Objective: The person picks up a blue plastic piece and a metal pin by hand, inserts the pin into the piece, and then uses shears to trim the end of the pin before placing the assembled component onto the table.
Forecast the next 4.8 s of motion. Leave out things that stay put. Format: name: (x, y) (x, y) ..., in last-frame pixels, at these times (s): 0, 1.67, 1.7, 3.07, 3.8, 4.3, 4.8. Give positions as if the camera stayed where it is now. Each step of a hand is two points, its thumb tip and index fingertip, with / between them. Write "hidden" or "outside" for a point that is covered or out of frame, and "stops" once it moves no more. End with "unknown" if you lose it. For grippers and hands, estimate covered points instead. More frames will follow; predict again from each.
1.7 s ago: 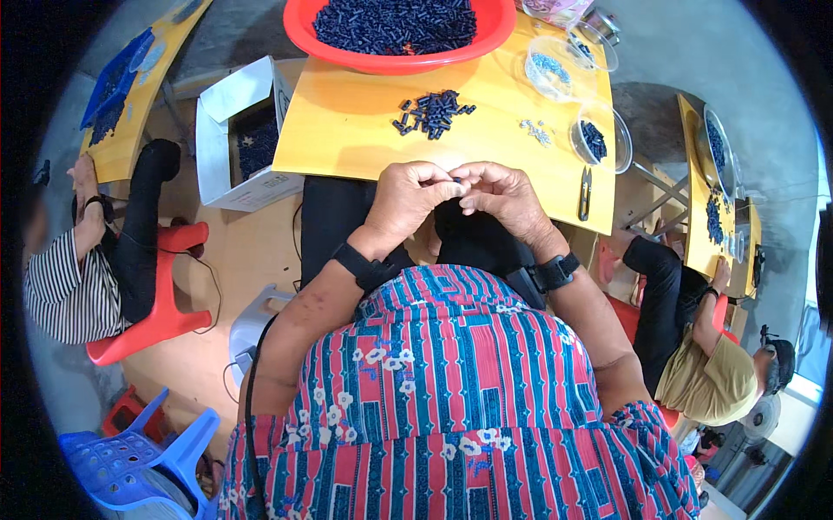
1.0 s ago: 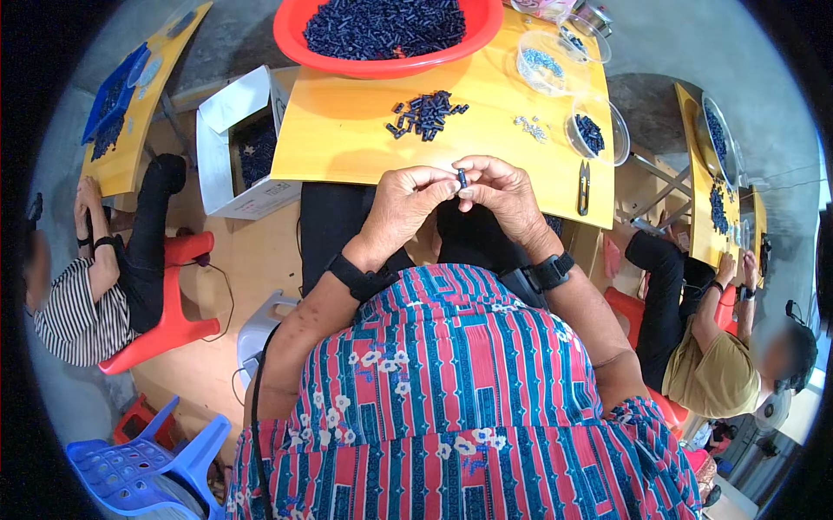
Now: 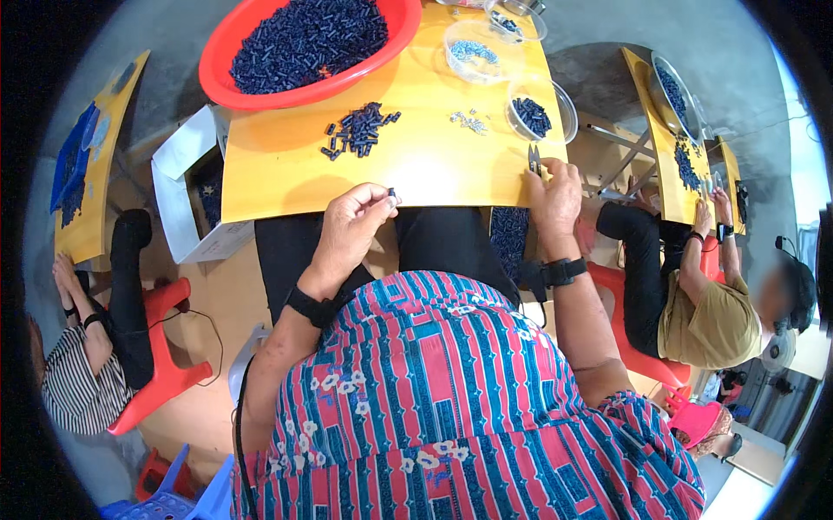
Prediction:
black shears: (535, 166) (424, 202) (423, 202) (408, 190) (424, 186) (410, 189) (409, 190)
left hand: (389, 200)/(394, 206) (411, 206)/(399, 212) (411, 206)/(399, 213) (380, 189)/(394, 214) stops
right hand: (532, 175)/(544, 164) (446, 203)/(431, 189) (445, 204)/(430, 190) (437, 193)/(417, 180) (432, 188)/(424, 173) (423, 198)/(416, 181) (430, 195)/(416, 179)

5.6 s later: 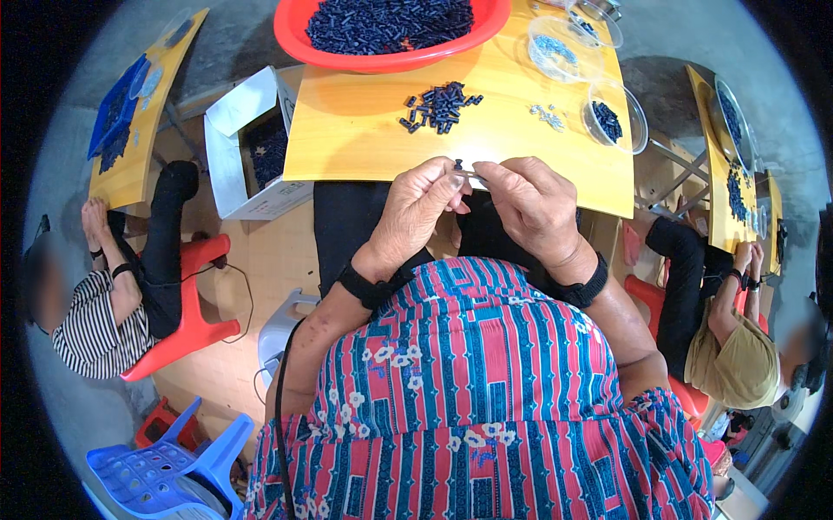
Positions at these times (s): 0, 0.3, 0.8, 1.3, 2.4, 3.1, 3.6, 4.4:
black shears: (484, 177) (485, 172) (488, 173) (486, 173) (483, 170) (577, 164) (590, 170) (590, 170)
left hand: (456, 173)/(472, 181) (455, 170)/(459, 191) (457, 170)/(458, 192) (459, 171)/(460, 194) (441, 164)/(455, 192) (439, 166)/(463, 193) (452, 172)/(475, 194) (468, 184)/(468, 179)
right hand: (493, 186)/(482, 168) (500, 186)/(487, 165) (501, 185)/(488, 166) (497, 186)/(485, 166) (501, 183)/(484, 163) (578, 171)/(575, 150) (533, 176)/(529, 148) (481, 179)/(480, 170)

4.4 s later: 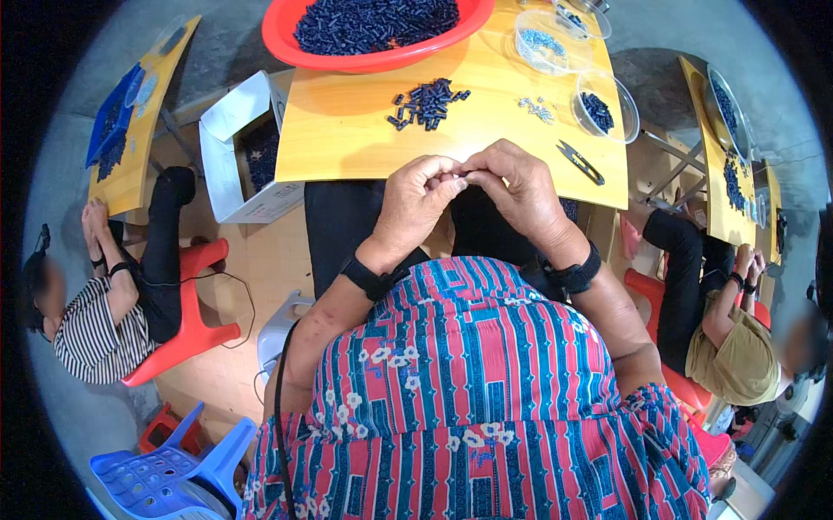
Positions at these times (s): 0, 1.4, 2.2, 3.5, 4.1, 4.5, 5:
small dark blue plastic piece: (462, 174) hidden hidden hidden hidden (478, 162) (460, 181)
left hand: (460, 182)/(460, 177) (469, 183)/(465, 179) (475, 187)/(467, 183) (479, 162)/(469, 161) (477, 180)/(470, 182) (478, 173)/(470, 172) (460, 189)/(460, 188)
right hand: (473, 177)/(472, 168) (472, 180)/(476, 172) (476, 188)/(485, 181) (481, 151)/(484, 153) (477, 180)/(486, 178) (484, 147)/(476, 148) (467, 199)/(452, 173)

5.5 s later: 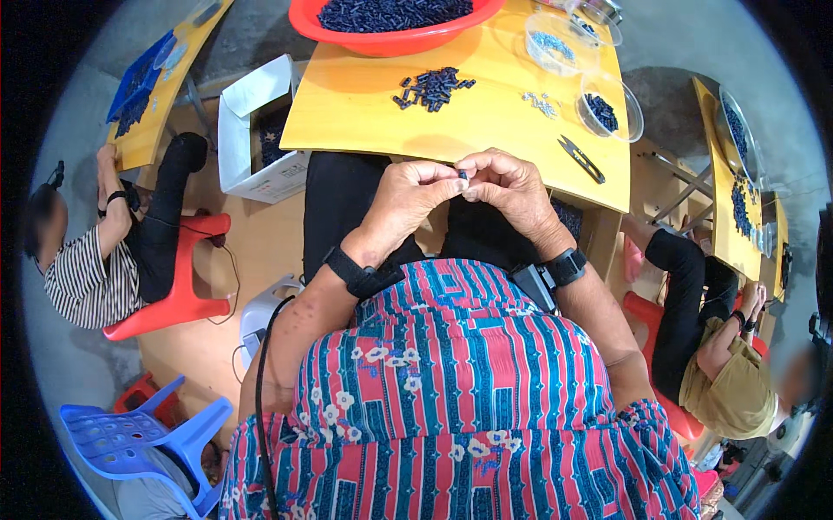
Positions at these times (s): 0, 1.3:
small dark blue plastic piece: (462, 177) (500, 162)
left hand: (462, 184)/(464, 184) (469, 183)/(482, 181)
right hand: (466, 196)/(457, 169) (498, 176)/(495, 152)

